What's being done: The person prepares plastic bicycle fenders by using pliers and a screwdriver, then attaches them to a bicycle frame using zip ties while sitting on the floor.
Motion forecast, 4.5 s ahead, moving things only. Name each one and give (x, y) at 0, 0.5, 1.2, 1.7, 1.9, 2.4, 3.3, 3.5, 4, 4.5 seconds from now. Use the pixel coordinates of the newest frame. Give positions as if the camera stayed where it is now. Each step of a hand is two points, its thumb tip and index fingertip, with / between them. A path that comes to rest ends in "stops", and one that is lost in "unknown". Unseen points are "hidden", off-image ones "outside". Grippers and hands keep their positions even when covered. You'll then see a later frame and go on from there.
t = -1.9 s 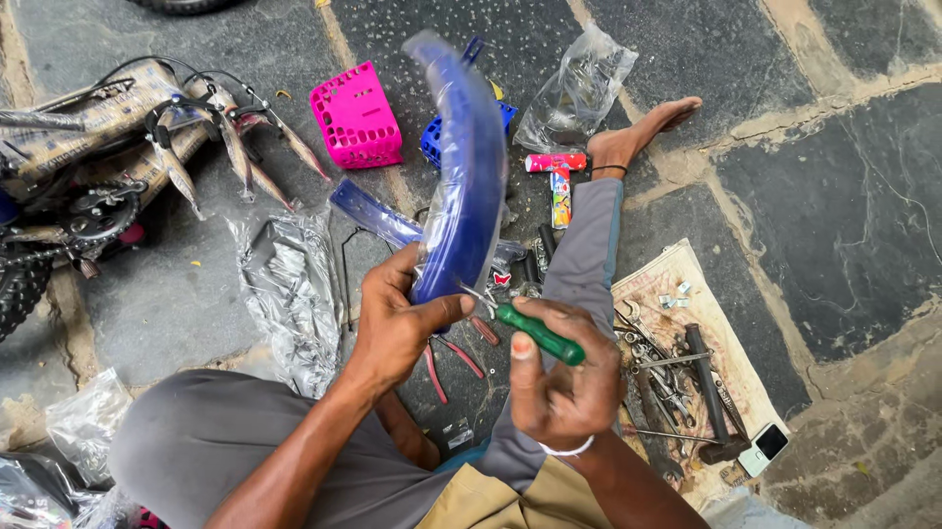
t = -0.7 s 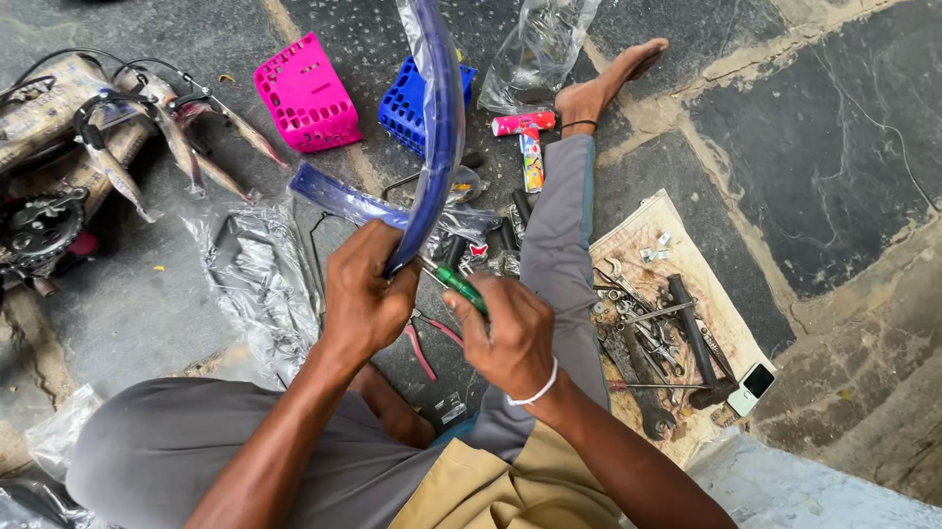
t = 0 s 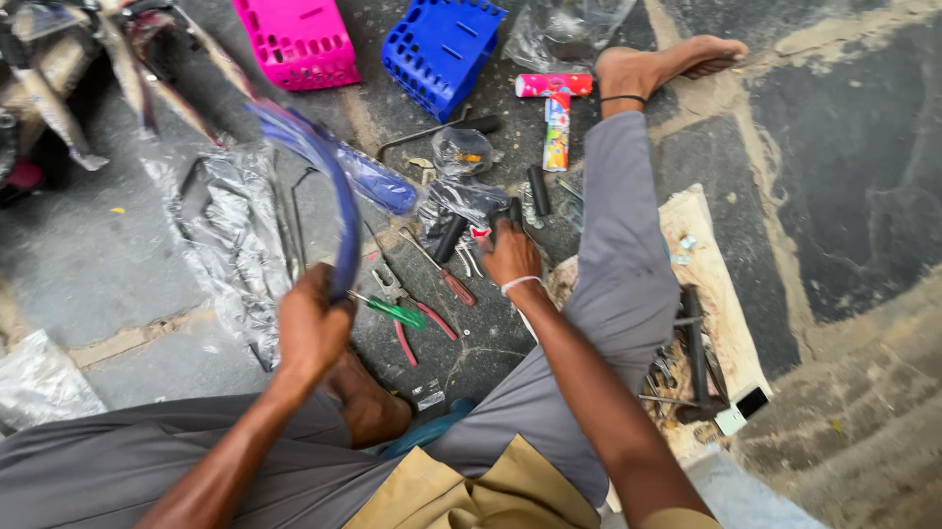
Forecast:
long blue plastic-wrapped fender: (333, 173) (348, 167) (353, 182) (353, 182) (353, 182) (353, 182) (353, 182) (353, 182) (353, 182) (358, 192)
small red and white reflector: (480, 234) (463, 252) (453, 297) (450, 304) (449, 304) (453, 305) (457, 302) (450, 311) (450, 308) (479, 292)
left hand: (343, 299)/(339, 287) (380, 280)/(366, 251) (460, 270)/(459, 260) (459, 258)/(465, 272) (457, 258)/(465, 271) (456, 261)/(466, 274) (466, 268)/(474, 273) (465, 263)/(475, 274) (441, 281)/(447, 277) (405, 292)/(385, 272)
right hand: (488, 243)/(500, 229) (468, 254)/(468, 246) (465, 285)/(465, 264) (460, 291)/(464, 274) (458, 296)/(461, 278) (461, 299)/(464, 280) (470, 296)/(473, 276) (466, 302)/(469, 280) (464, 301)/(469, 283) (473, 284)/(473, 278)

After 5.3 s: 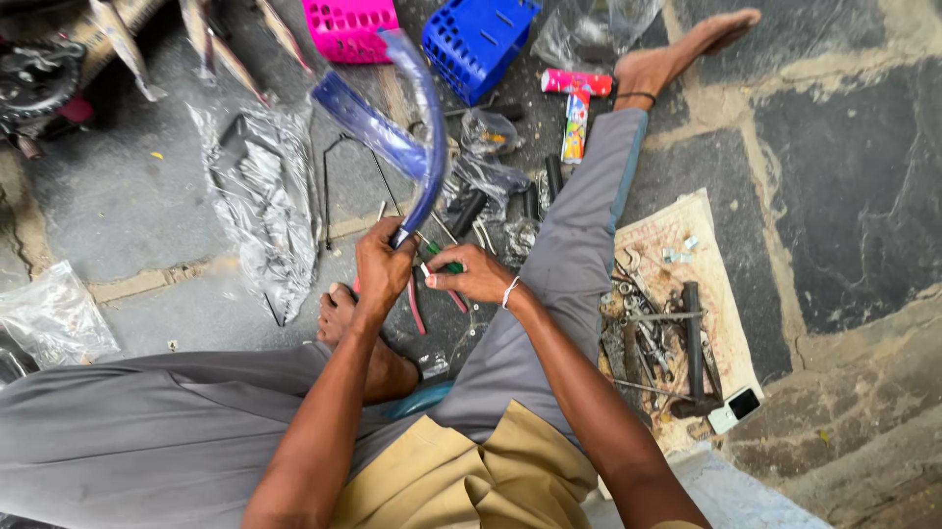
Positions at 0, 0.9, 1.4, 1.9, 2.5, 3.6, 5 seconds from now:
long blue plastic-wrapped fender: (433, 132) (387, 62) (467, 55) (505, 73) outside outside outside
small red and white reflector: (425, 270) (466, 190) (471, 217) (497, 232) hidden (229, 81) hidden
black wire fender stay: (336, 143) (336, 143) (336, 143) (336, 143) (336, 143) (336, 143) (497, 287)
left hand: (411, 238)/(406, 228) (413, 183)/(402, 161) (466, 231)/(458, 202) (464, 265)/(476, 225) (483, 255)/(479, 199) (250, 122)/(233, 89) (376, 160)/(381, 139)
right hand: (430, 284)/(431, 272) (462, 221)/(474, 186) (465, 248)/(486, 201) (486, 251)/(509, 220) (515, 201)/(505, 172) (392, 103)/(380, 76) (519, 305)/(484, 299)

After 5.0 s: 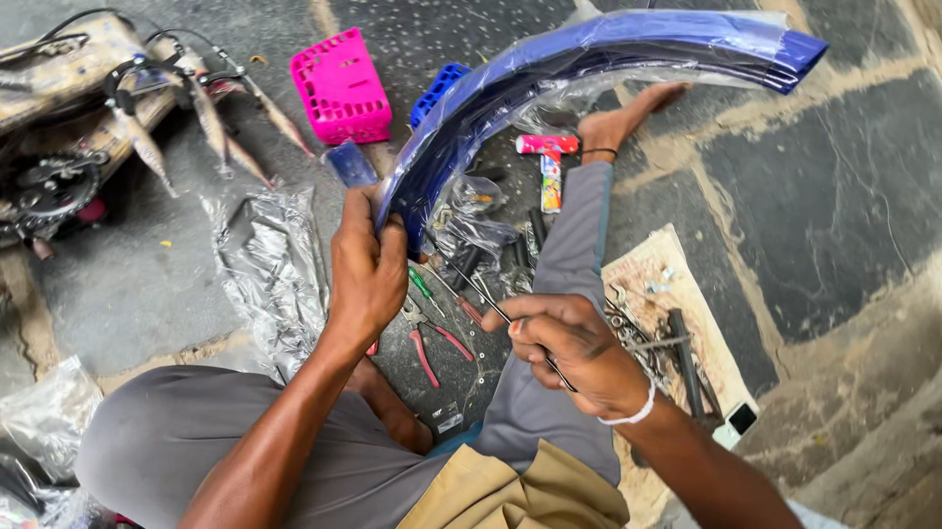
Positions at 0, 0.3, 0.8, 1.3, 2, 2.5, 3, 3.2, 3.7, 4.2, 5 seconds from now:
long blue plastic-wrapped fender: (567, 56) (590, 86) (494, 117) (478, 138) (546, 168) (555, 169) (552, 171) (555, 162) (559, 166) (565, 163) (592, 124)
black wire fender stay: (500, 313) (483, 307) (475, 296) (453, 306) (471, 333) (467, 334) (466, 332) (470, 333) (468, 339) (469, 337) (510, 326)
left hand: (390, 218)/(392, 202) (408, 235)/(414, 216) (413, 237)/(413, 236) (411, 257)/(418, 254) (436, 277)/(444, 279) (441, 278)/(448, 282) (441, 275)/(448, 277) (441, 279)/(448, 280) (439, 277)/(447, 280) (443, 276)/(452, 274) (456, 292)/(468, 264)
right hand: (521, 327)/(490, 327) (526, 330)/(497, 336) (555, 276)/(530, 292) (463, 340)/(464, 338) (463, 285)/(453, 271) (461, 286)/(452, 273) (475, 286)/(457, 266) (469, 283)/(458, 263) (461, 283)/(458, 271) (461, 282)/(456, 268) (469, 317)/(471, 206)

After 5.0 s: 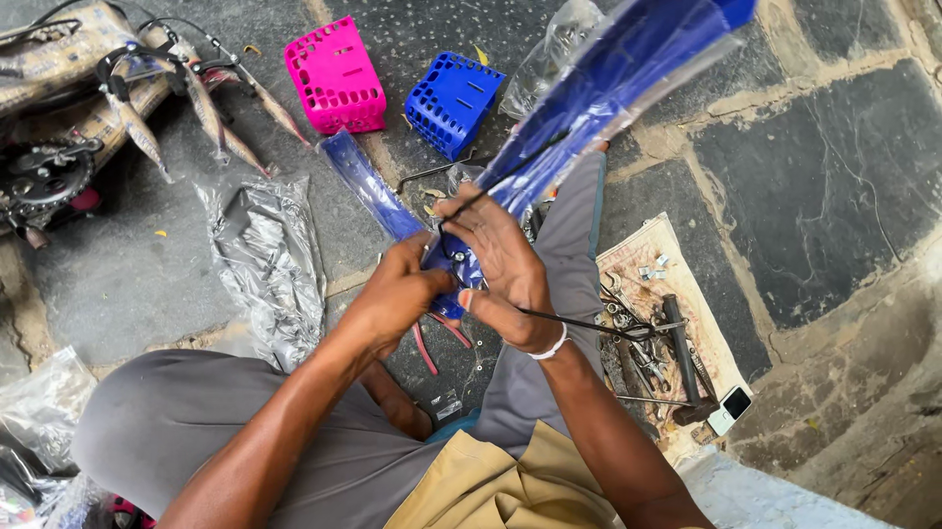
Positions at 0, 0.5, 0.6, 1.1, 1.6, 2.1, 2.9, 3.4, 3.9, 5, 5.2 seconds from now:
long blue plastic-wrapped fender: (589, 103) (597, 129) (597, 126) (619, 149) (446, 69) (366, 28) (414, 30) (389, 20) (385, 27) (389, 21) (390, 18)
black wire fender stay: (508, 306) (499, 299) (500, 305) (508, 317) (441, 230) (413, 203) (448, 198) (411, 159) (420, 161) (409, 164) (404, 168)
red-handled pliers: (431, 335) (431, 335) (431, 335) (431, 335) (418, 329) (547, 255) (493, 120) (449, 151) (435, 161) (425, 147) (440, 161)
left hand: (456, 276)/(468, 249) (458, 275)/(468, 246) (460, 274)/(469, 256) (463, 284)/(470, 261) (394, 214)/(392, 206) (357, 187)/(348, 175) (410, 198)/(387, 163) (391, 182)/(364, 171) (386, 179)/(355, 166) stops
right hand: (468, 299)/(468, 187) (472, 305)/(447, 229) (496, 316)/(467, 233) (488, 279)/(461, 268) (443, 335)/(448, 313) (547, 268)/(547, 264) (593, 160)/(575, 119) (501, 172)/(510, 136) (485, 175)/(495, 146) (497, 165)/(506, 116) (495, 185)/(521, 137)

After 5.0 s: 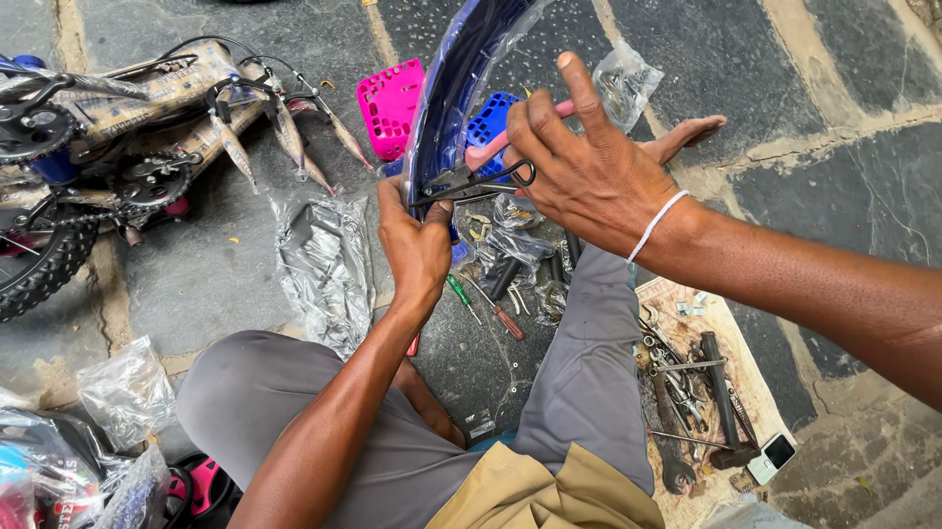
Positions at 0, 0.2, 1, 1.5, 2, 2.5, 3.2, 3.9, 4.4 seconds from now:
long blue plastic-wrapped fender: (456, 66) (457, 64) (452, 63) (449, 61) (459, 61) (450, 62) (458, 61) (481, 60) (472, 57)
right hand: (545, 186)/(554, 143) (541, 204)/(566, 163) (526, 166)/(553, 131) (525, 172)/(552, 138) (539, 167)/(555, 152) (529, 160)/(553, 119) (537, 175)/(555, 142) (534, 175)/(547, 135) (547, 204)/(576, 153)

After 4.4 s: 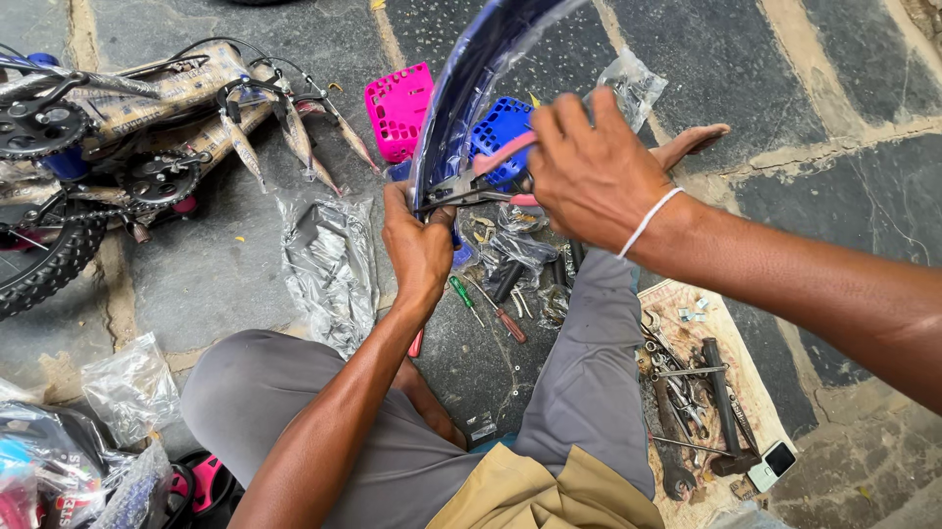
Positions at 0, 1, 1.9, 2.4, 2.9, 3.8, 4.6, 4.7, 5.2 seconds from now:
long blue plastic-wrapped fender: (471, 62) (480, 68) (504, 65) (528, 93) (400, 85) (761, 66) (662, 165) (675, 127) (691, 109)
small red and white reflector: hidden hidden hidden hidden hidden hidden (546, 169) (569, 174) (545, 194)
black wire fender stay: (471, 197) (469, 198) (475, 207) (481, 245) (368, 209) (590, 299) (588, 182) (587, 168) (586, 99)
red-handled pliers: (483, 178) (477, 184) (484, 194) (504, 224) (507, 338) (492, 351) stops
left hand: (447, 200)/(426, 193) (448, 205)/(427, 199) (448, 210)/(430, 202) (434, 209)/(419, 190) (420, 211)/(397, 188) (522, 271)/(532, 235) (525, 204)/(548, 154) (538, 230)/(543, 161) (556, 194)/(538, 190)
right hand: (545, 205)/(573, 155) (524, 175)/(548, 154) (536, 179)/(565, 161) (524, 248)/(578, 271) (501, 359)/(508, 356) (560, 338)/(506, 245) (644, 160)/(629, 109) (647, 140)/(631, 77) (615, 176)/(600, 105)

